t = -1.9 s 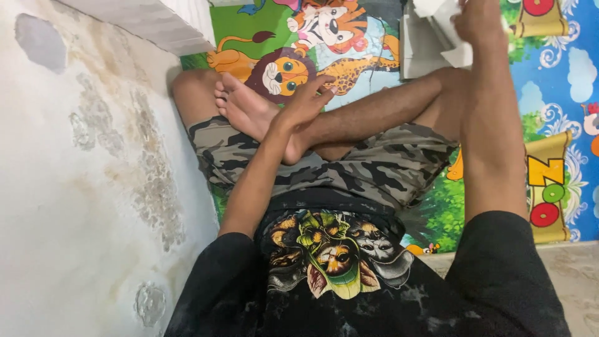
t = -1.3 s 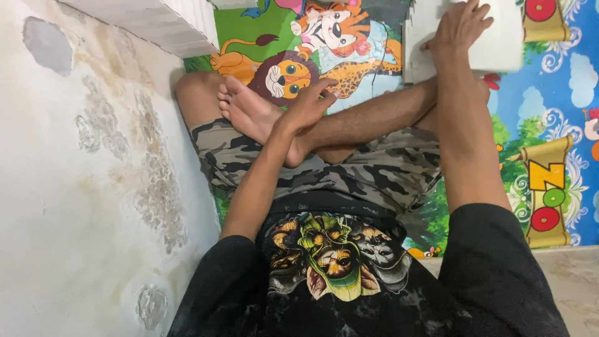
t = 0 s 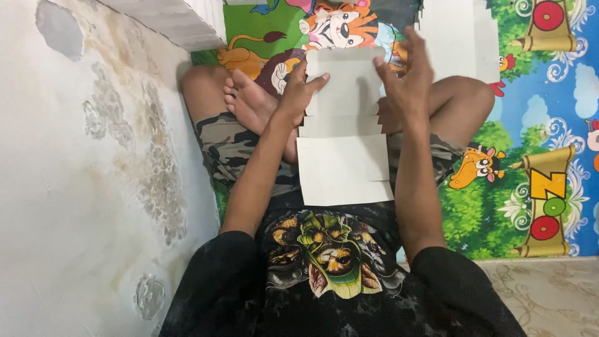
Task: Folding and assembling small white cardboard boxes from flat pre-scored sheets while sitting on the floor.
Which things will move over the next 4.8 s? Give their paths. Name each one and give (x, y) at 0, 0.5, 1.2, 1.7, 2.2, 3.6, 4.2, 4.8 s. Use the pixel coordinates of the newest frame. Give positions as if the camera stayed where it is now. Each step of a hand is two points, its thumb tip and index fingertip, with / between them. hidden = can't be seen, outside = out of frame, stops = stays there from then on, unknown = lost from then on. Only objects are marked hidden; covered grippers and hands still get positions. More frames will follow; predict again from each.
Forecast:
white scalloped cardboard box blank: (344, 126) (342, 136) (341, 138) (336, 146) (342, 138) (342, 114) (340, 116) (334, 68)
left hand: (328, 74)/(325, 65) (324, 77)/(330, 72) (335, 78)/(333, 68) (339, 84)/(341, 80) (333, 74)/(334, 74) (324, 89)/(328, 86) (326, 84)/(328, 57) (300, 62)/(297, 53)
right hand: (379, 57)/(407, 29) (376, 81)/(361, 71) (355, 79)/(360, 72) (347, 81)/(351, 79) (355, 74)/(362, 59) (363, 90)/(366, 91) (368, 84)/(361, 82) (370, 58)/(395, 32)

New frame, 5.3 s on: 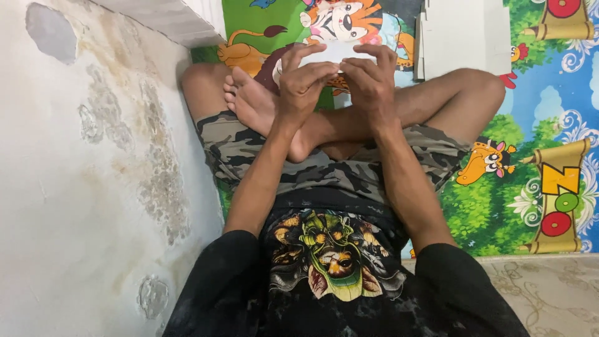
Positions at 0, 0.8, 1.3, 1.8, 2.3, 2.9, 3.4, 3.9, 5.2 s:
white scalloped cardboard box blank: (337, 58) (370, 38) (354, 38) (351, 64) (354, 73) (350, 92) (341, 70) (343, 59) (348, 65)
left hand: (333, 71)/(339, 68) (329, 63)/(334, 53) (316, 59)/(314, 60) (312, 52)/(309, 55) (328, 68)/(322, 78) (322, 60)/(312, 34) (331, 69)/(338, 62) (328, 63)/(330, 60) (310, 48)/(308, 42)
right hand: (341, 65)/(342, 65) (368, 63)/(384, 68) (446, 46)/(409, 47) (373, 67)/(377, 70) (379, 71)/(384, 61) (382, 67)/(390, 48) (351, 62)/(351, 61) (357, 58)/(357, 58) (385, 58)/(382, 48)

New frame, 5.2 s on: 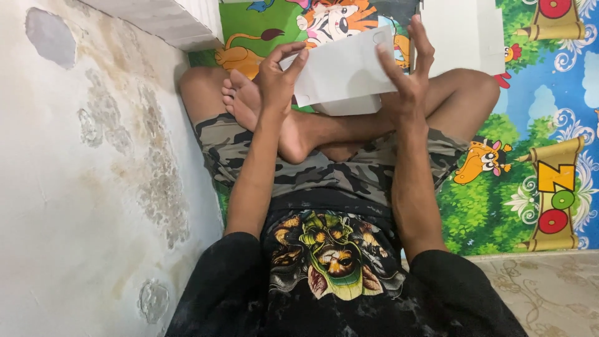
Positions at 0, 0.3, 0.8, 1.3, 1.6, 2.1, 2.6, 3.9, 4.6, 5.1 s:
white scalloped cardboard box blank: (344, 67) (364, 89) (398, 98) (348, 100) (342, 106) (341, 105) (328, 65) (340, 63) (342, 76) (392, 52)
left hand: (306, 51)/(304, 45) (317, 68)/(324, 62) (306, 59)/(332, 63) (328, 80)/(327, 83) (323, 82)/(324, 67) (303, 55)/(316, 55) (284, 45)/(279, 38) (324, 68)/(328, 63) (325, 73)/(317, 50) (295, 75)/(290, 41)
right hand: (381, 60)/(377, 50) (414, 91)/(392, 62) (396, 66)/(395, 50) (380, 75)/(386, 60) (379, 76)/(381, 64) (380, 81)/(376, 84) (407, 59)/(415, 35) (363, 66)/(364, 53) (351, 84)/(352, 50) (443, 81)/(453, 68)

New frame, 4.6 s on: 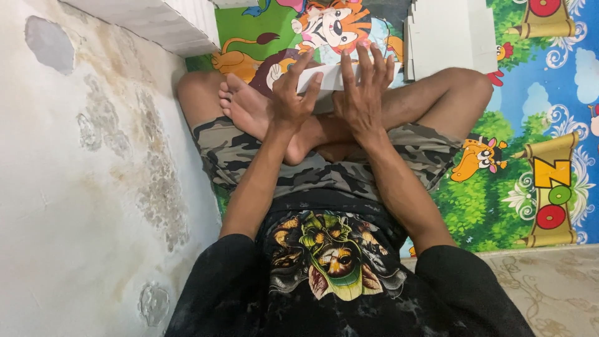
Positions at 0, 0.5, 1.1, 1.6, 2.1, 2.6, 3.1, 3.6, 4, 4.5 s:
white scalloped cardboard box blank: (335, 78) (385, 53) (404, 89) (364, 57) (346, 53) (341, 46) (348, 37) (338, 46) (340, 46) (347, 46)
left hand: (318, 75)/(310, 52) (288, 77)/(283, 45) (342, 110)/(345, 65) (331, 86)/(333, 77) (333, 79)/(324, 71) (339, 84)/(332, 67) (328, 77)/(321, 62) (327, 80)/(326, 81) (321, 68)/(319, 83) (308, 61)/(321, 59)
right hand: (345, 85)/(345, 52) (436, 80)/(445, 67) (386, 77)/(394, 69) (368, 82)/(380, 66) (377, 76)/(393, 68) (375, 80)/(376, 85) (364, 79)/(362, 70) (358, 77)/(359, 79) (359, 75)/(351, 84) (368, 72)/(364, 83)

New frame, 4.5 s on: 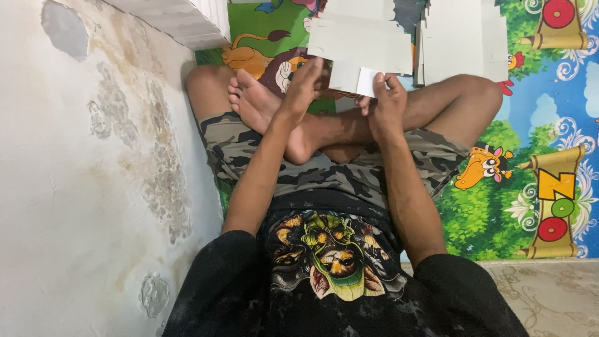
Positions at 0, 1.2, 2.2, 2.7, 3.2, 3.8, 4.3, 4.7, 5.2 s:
white scalloped cardboard box blank: (359, 47) (333, 58) (338, 70) (336, 70) (323, 79) (336, 87) stops
left hand: (319, 60)/(332, 58) (329, 61)/(325, 56) (326, 64)/(332, 64) (318, 59)/(313, 77) (307, 51)/(314, 45) (331, 64)/(328, 77) (331, 68)/(315, 86) (331, 67)/(312, 84) (316, 54)/(317, 46)
right hand: (378, 74)/(374, 85) (377, 88)/(359, 65) (353, 88)/(362, 67) (348, 91)/(358, 64) (341, 102)/(343, 77) (370, 78)/(376, 85) (363, 77)/(368, 82) (363, 74)/(365, 81) (362, 79)/(379, 54)

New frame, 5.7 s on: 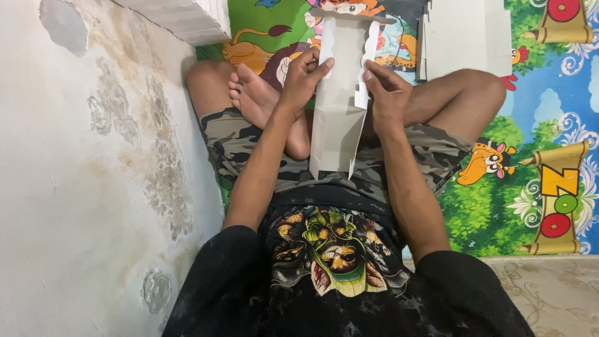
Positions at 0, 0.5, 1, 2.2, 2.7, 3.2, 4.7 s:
white scalloped cardboard box blank: (343, 94) (340, 98) (342, 106) (337, 108) (337, 112) (347, 112) (347, 112)
left hand: (332, 60)/(316, 71) (329, 56)/(339, 58) (323, 50)/(334, 53) (321, 51)/(309, 61) (319, 54)/(312, 34) (325, 57)/(323, 48) (329, 64)/(336, 51)

